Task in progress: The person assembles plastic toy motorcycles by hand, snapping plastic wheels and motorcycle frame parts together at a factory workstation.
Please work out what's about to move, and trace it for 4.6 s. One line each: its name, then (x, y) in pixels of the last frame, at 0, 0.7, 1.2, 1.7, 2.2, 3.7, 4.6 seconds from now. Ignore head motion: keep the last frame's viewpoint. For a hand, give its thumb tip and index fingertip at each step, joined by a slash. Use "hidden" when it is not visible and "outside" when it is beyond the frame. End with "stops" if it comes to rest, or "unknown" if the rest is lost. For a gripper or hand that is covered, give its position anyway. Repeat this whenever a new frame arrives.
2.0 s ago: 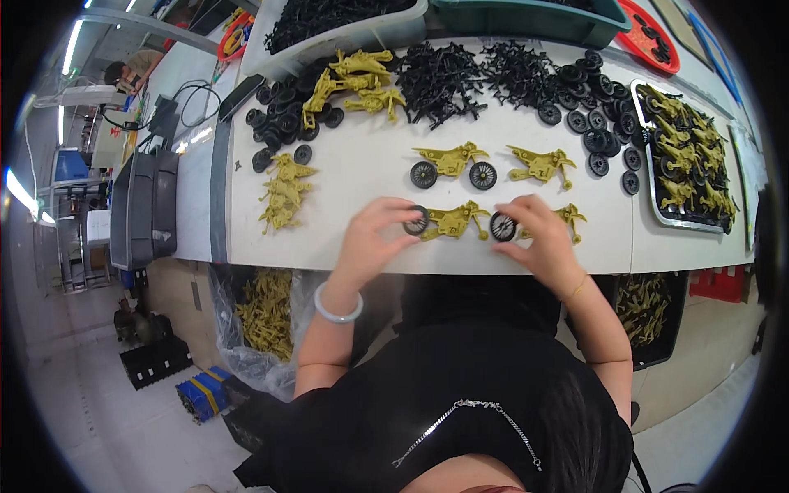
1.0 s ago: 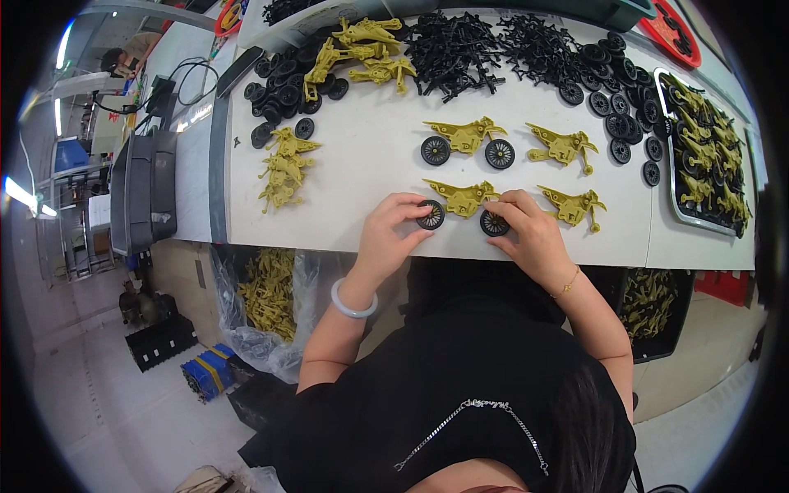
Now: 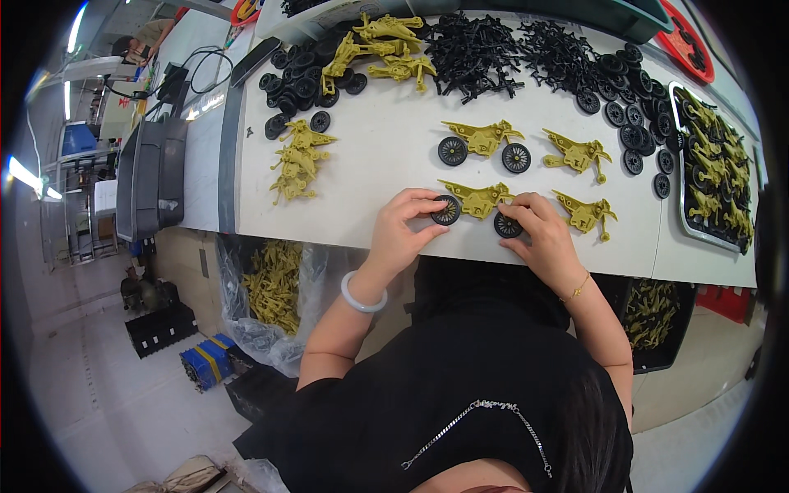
black spoked toy wheel: (320, 122) (320, 122) (322, 119) (327, 123) (559, 163) stops
black spoked toy wheel: (615, 115) (615, 115) (614, 116) (631, 137) (607, 179) stops
left hand: (446, 231)/(445, 207) (438, 213)/(437, 202) (324, 125)/(313, 116) (342, 133)/(329, 118) (545, 182)/(556, 155) (549, 181)/(556, 154) (555, 180)/(558, 150)
right hand: (506, 245)/(504, 211) (513, 245)/(510, 212) (602, 121)/(605, 106) (607, 143)/(614, 120) (600, 196)/(604, 166) (600, 197)/(604, 168) (634, 178)/(641, 161)

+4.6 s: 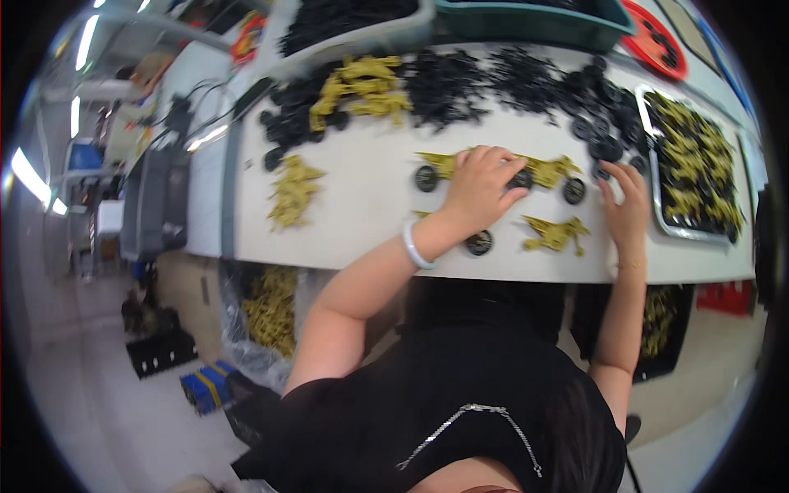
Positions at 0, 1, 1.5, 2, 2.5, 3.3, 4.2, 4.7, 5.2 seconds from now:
black spoked toy wheel: hidden (508, 244) (527, 246) stops
black spoked toy wheel: (605, 170) (581, 254) stops
black toy handlebar: hidden hidden hidden hidden (474, 116) (463, 128) (457, 146) (439, 141) (439, 141)
black toy handlebar: hidden hidden hidden hidden hidden hidden hidden (460, 123) (481, 132)
left hand: (521, 197)/(521, 169) (497, 240)/(511, 228) (523, 245)/(529, 236) (515, 236)/(520, 215) (453, 179)/(452, 160) (463, 185)/(457, 160) (454, 185)/(452, 159) (437, 182)/(436, 158) (452, 182)/(444, 161)
right hand: (602, 185)/(608, 167) (577, 269)/(584, 239) (572, 272)/(577, 240) (575, 266)/(585, 235) (489, 120)/(480, 113) (487, 131)/(478, 126) (476, 150)/(474, 144) (471, 129)/(468, 123) (491, 142)/(488, 127)

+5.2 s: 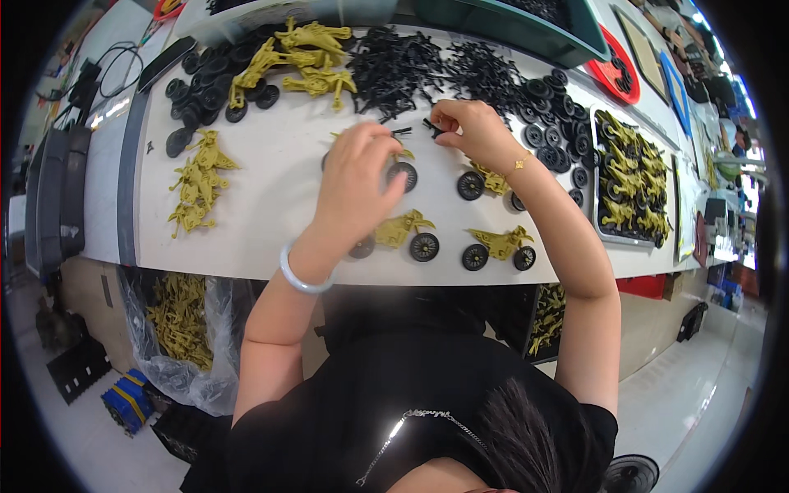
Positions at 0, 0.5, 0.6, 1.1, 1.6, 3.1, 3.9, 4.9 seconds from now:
black toy handlebar: (434, 127) (516, 154) (513, 158) (507, 157) hidden (512, 154) stops
black toy handlebar: hidden hidden hidden hidden (439, 107) (409, 209) (398, 213) (398, 200)
left hand: (400, 181)/(397, 157) (492, 194)/(490, 187) (493, 193)/(490, 187) (496, 191)/(493, 183) (460, 202)/(465, 183) (404, 248)/(404, 227) (402, 250)/(404, 232) (392, 242)/(387, 226)
right hand: (442, 138)/(441, 122) (515, 161)/(514, 153) (513, 163)/(509, 154) (510, 162)/(505, 155) (440, 105)/(444, 99) (421, 207)/(414, 199) (415, 214)/(397, 207) (420, 99)/(424, 86)

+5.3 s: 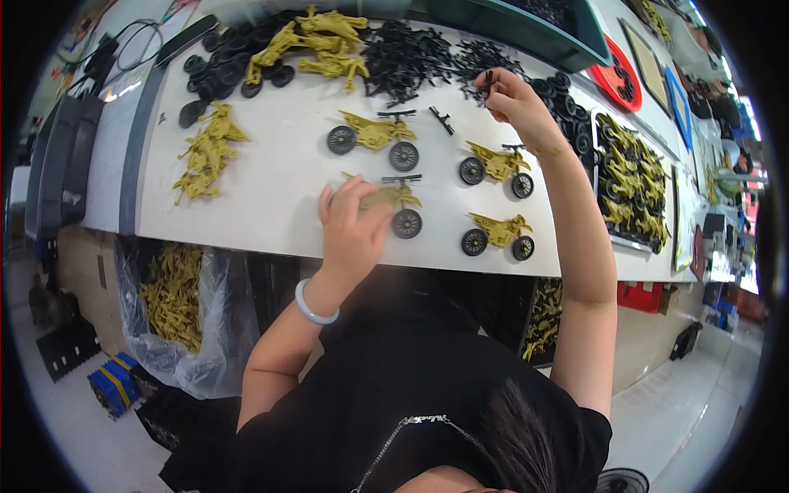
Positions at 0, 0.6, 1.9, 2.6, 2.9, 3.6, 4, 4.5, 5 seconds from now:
black toy handlebar: (488, 84) (526, 206) (512, 213) (517, 202) stops
handful of small black plastic parts: hidden hidden hidden hidden hidden hidden (493, 82) (474, 91) (365, 210)
left hand: (387, 221)/(388, 212) (490, 256)/(503, 236) (489, 244)/(497, 236) (406, 214)/(410, 193) (365, 212)/(358, 187) (341, 172)/(344, 163) (345, 170)/(346, 159) (344, 169)/(371, 146) (343, 175)/(377, 172)
right hand: (486, 105)/(476, 90) (525, 218)/(524, 211) (516, 224)/(511, 216) (498, 235)/(499, 220) (408, 240)/(409, 207) (486, 184)/(485, 169) (493, 95)/(488, 76) (471, 105)/(462, 84) (403, 196)/(386, 174)

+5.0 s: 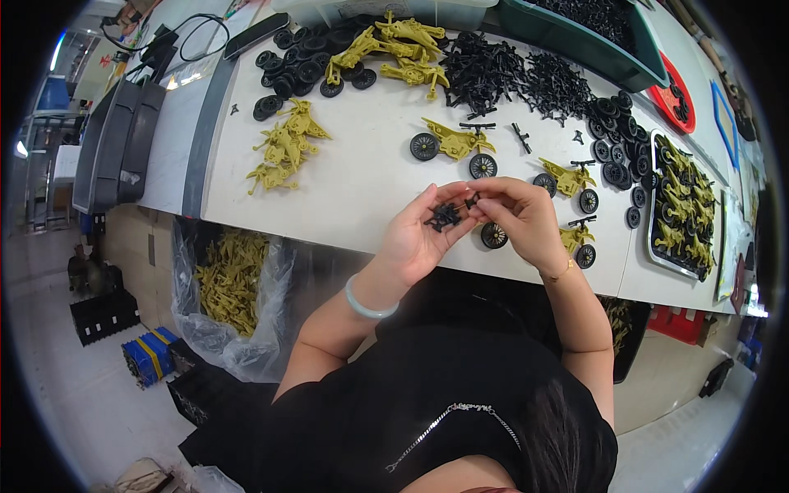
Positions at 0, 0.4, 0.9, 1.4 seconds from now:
black toy handlebar: (477, 126) (477, 126) (463, 122) (460, 121)
handful of small black plastic parts: (444, 217) (430, 141) hidden hidden
small black plastic peg: (472, 201) (504, 169) (471, 166) (474, 163)
left hand: (425, 182)/(457, 182) (443, 158)/(445, 128) (454, 165)/(438, 148) (459, 168)/(442, 154)
right hand: (482, 207)/(468, 185) (507, 176)/(506, 171) (481, 169)/(481, 165) (481, 171)/(486, 172)

